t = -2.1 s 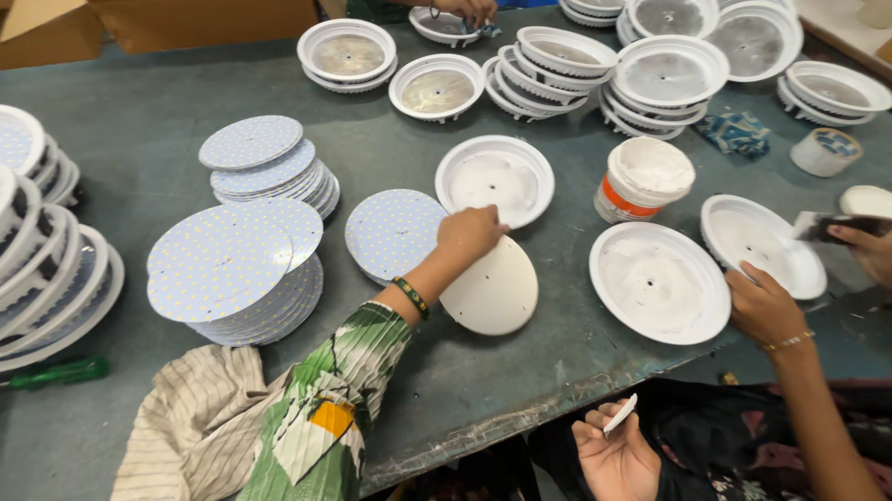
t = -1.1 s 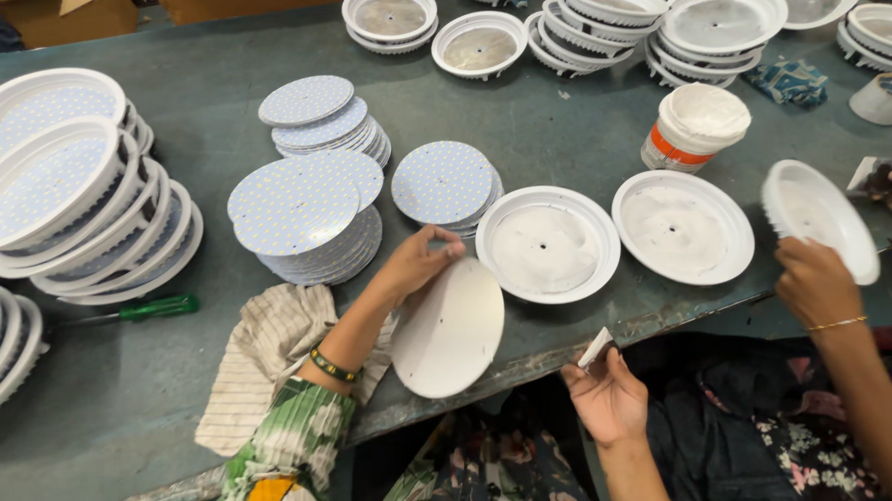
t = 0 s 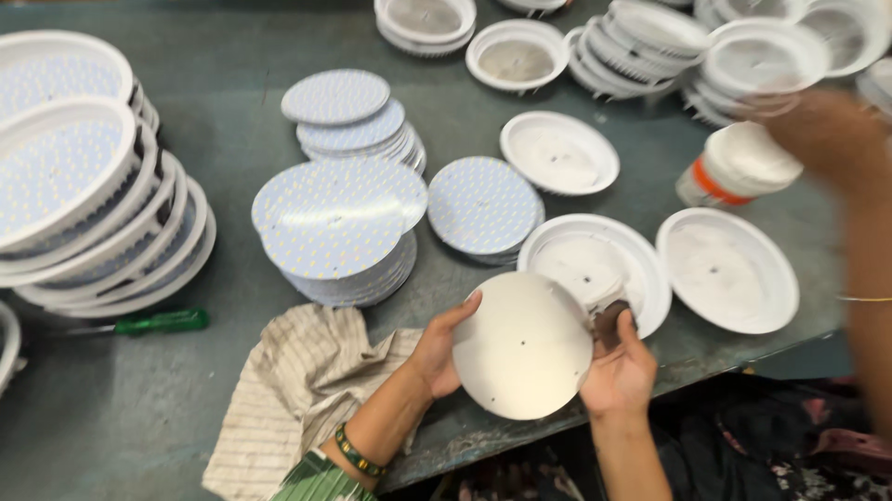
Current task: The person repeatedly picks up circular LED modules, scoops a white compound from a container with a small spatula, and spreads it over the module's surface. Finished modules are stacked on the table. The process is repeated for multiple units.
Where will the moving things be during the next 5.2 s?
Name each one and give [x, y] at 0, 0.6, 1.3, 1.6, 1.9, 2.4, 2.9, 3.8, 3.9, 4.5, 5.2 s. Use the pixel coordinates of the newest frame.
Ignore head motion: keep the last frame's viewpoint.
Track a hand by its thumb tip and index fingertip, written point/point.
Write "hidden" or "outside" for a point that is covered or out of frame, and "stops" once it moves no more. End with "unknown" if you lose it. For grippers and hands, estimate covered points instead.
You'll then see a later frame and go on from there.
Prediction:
small metal spatula: [608, 316] [519, 280] [528, 270] [483, 290] [517, 252] [472, 270] [467, 321] [501, 308] [500, 329] [538, 259] [560, 298]
round LED board: [523, 344] [518, 314] [503, 300] [498, 295] [501, 298] [491, 295] [486, 294] [500, 302] [500, 302] [505, 303] [502, 312]
left hand: [476, 294]/[512, 298] [462, 286]/[493, 260] [454, 283]/[480, 248] [455, 286]/[476, 249] [457, 288]/[479, 249] [449, 285]/[468, 244] [434, 280]/[464, 242] [457, 282]/[489, 251] stops
right hand: [627, 315]/[615, 300] [534, 309]/[530, 290] [548, 295]/[538, 269] [511, 317]/[496, 293] [533, 272]/[529, 255] [489, 292]/[481, 272] [499, 345]/[477, 329] [534, 331]/[516, 310] [534, 353]/[514, 332] [571, 286]/[554, 269] [586, 322]/[570, 302]

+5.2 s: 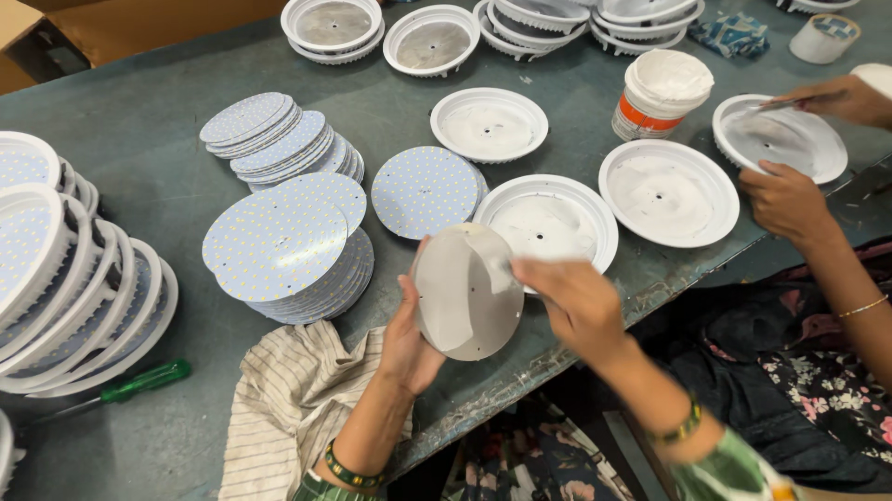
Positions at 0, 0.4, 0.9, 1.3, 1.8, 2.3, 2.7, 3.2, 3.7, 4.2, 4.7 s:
small metal spatula: [507, 266] [487, 259] [467, 303] [461, 341] [442, 250] [456, 337] [450, 285] [441, 259] [474, 361] [639, 322] [653, 340]
round LED board: [468, 291] [461, 285] [432, 276] [436, 278] [445, 277] [435, 279] [433, 276] [441, 284] [443, 279] [554, 225] [545, 227]
left hand: [401, 274]/[432, 238] [390, 276]/[420, 238] [366, 288]/[382, 244] [367, 288]/[377, 244] [388, 280]/[422, 247] [374, 286]/[397, 247] [375, 284]/[401, 245] [384, 284]/[411, 247] [379, 288]/[401, 248] [570, 249]/[582, 213] [565, 292]/[582, 255]
right hand: [538, 283]/[515, 268] [521, 267]/[493, 259] [494, 321]/[476, 303] [503, 348]/[473, 331] [474, 265]/[452, 253] [497, 336]/[469, 324] [484, 297]/[459, 283] [471, 270]/[445, 259] [518, 366]/[495, 354] [661, 341]/[659, 325] [664, 351]/[664, 335]

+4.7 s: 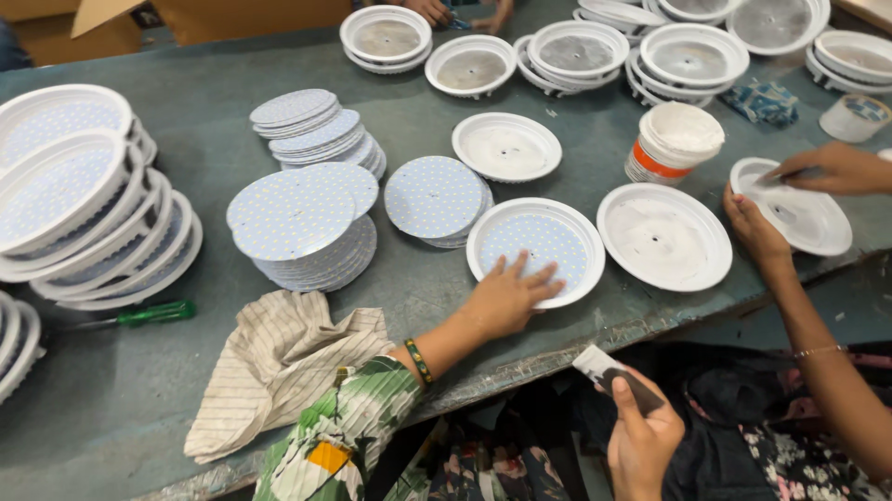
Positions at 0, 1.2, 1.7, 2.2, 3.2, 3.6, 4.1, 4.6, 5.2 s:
small metal spatula: [613, 377] [509, 334] [467, 341] [529, 342] [718, 207] [695, 198] [669, 222] [707, 184] [674, 115]
round LED board: [532, 252] outside hidden hidden hidden hidden hidden hidden hidden
white round lamp housing: [535, 252] outside hidden hidden hidden hidden hidden hidden hidden
round LED board: [433, 196] [433, 196] [433, 196] [433, 196] [434, 194] [423, 198] [407, 203] [414, 211] [445, 245]
white round lamp housing: [663, 237] [663, 237] [663, 237] [663, 237] [663, 237] [655, 238] [616, 252] [553, 270] [553, 270]
left hand: [540, 316]/[562, 285] outside unknown
right hand: [621, 389]/[625, 375] [496, 348]/[492, 337] [476, 344]/[477, 334] [538, 341]/[534, 331] [722, 210]/[736, 198] [701, 198]/[712, 189] [673, 221]/[677, 210] [713, 177]/[717, 167] [680, 116]/[675, 113]

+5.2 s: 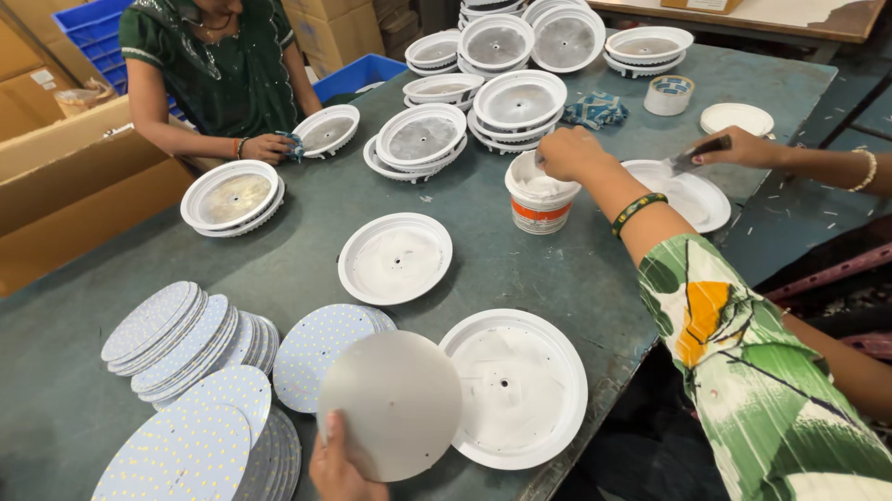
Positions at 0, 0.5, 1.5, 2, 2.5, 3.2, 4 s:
small metal spatula: [544, 166] [556, 173] [583, 173] [503, 247] [387, 468] [381, 481] outside
round LED board: [390, 405] [411, 409] [414, 407] [425, 393] [415, 440] [414, 441] [403, 462]
left hand: [331, 417]/[340, 394] [355, 411]/[369, 393] [360, 407]/[375, 391] [357, 406]/[396, 376] [349, 465]/[398, 438] [360, 475]/[405, 434] [326, 498]/[390, 435]
right hand: [549, 165]/[543, 164] [552, 167]/[555, 159] [578, 161]/[583, 160] [515, 248]/[509, 236] [419, 496]/[388, 488] [427, 485]/[397, 470] outside

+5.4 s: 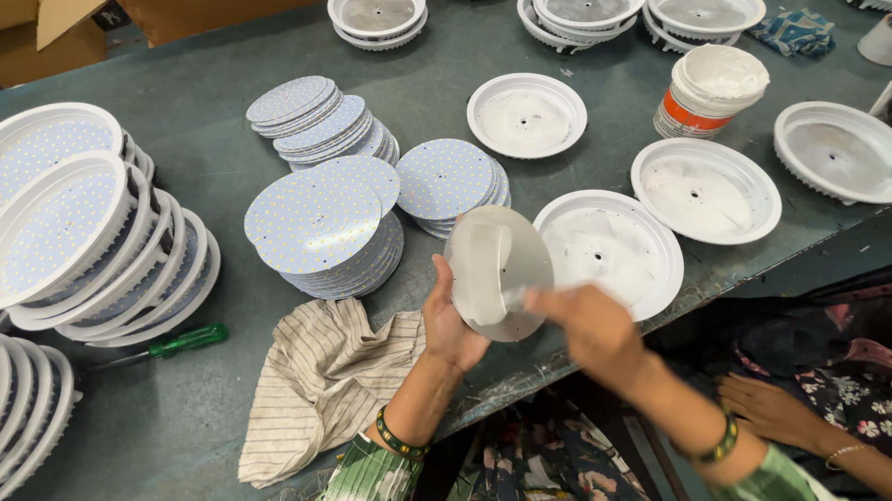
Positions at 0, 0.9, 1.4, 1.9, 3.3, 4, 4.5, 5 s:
small metal spatula: [516, 298] [527, 273] [471, 311] [471, 223] [499, 291] [602, 314] [751, 340] [726, 334]
round LED board: [498, 273] [482, 268] [450, 267] [484, 267] [461, 263] [480, 260] [594, 249] [588, 251]
left hand: [435, 260]/[488, 242] [421, 264]/[462, 231] [406, 277]/[412, 234] [423, 257]/[466, 225] [409, 265]/[438, 225] [407, 248]/[448, 217] [628, 310]/[653, 267] [593, 339]/[606, 294]
right hand: [555, 300]/[530, 291] [555, 288]/[535, 275] [492, 335]/[477, 314] [502, 238]/[487, 224] [532, 295]/[499, 282] [615, 325]/[607, 308] [760, 349]/[764, 336] [741, 342]/[737, 329]

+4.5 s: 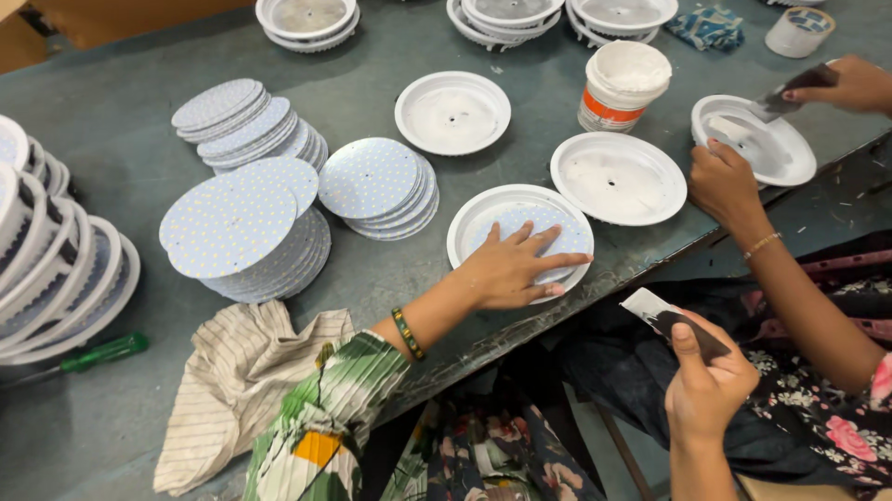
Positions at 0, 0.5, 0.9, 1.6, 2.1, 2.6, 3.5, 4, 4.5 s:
small metal spatula: [669, 320] [647, 316] [662, 327] [534, 295] [531, 282] [541, 290] [528, 302] [523, 302] [533, 305]
round LED board: [525, 242] [523, 245] [515, 245] [4, 493] outside outside outside stops
white round lamp housing: [520, 244] [528, 246] [516, 243] outside outside outside outside stops
striped beige cloth: [240, 383] [240, 383] [240, 383] [240, 383] [240, 383] [240, 383] [262, 383] [258, 408] [295, 357]
left hand: [560, 299]/[582, 257] [532, 331]/[543, 286] [506, 293]/[525, 274] outside outside outside [310, 371]/[305, 330] [283, 345]/[284, 363] [322, 247]/[269, 191]
right hand: [676, 328]/[681, 316] [659, 323]/[657, 311] [680, 334]/[672, 326] [547, 296]/[547, 286] [511, 278]/[515, 271] [535, 285]/[535, 271] [545, 301]/[543, 293] stops

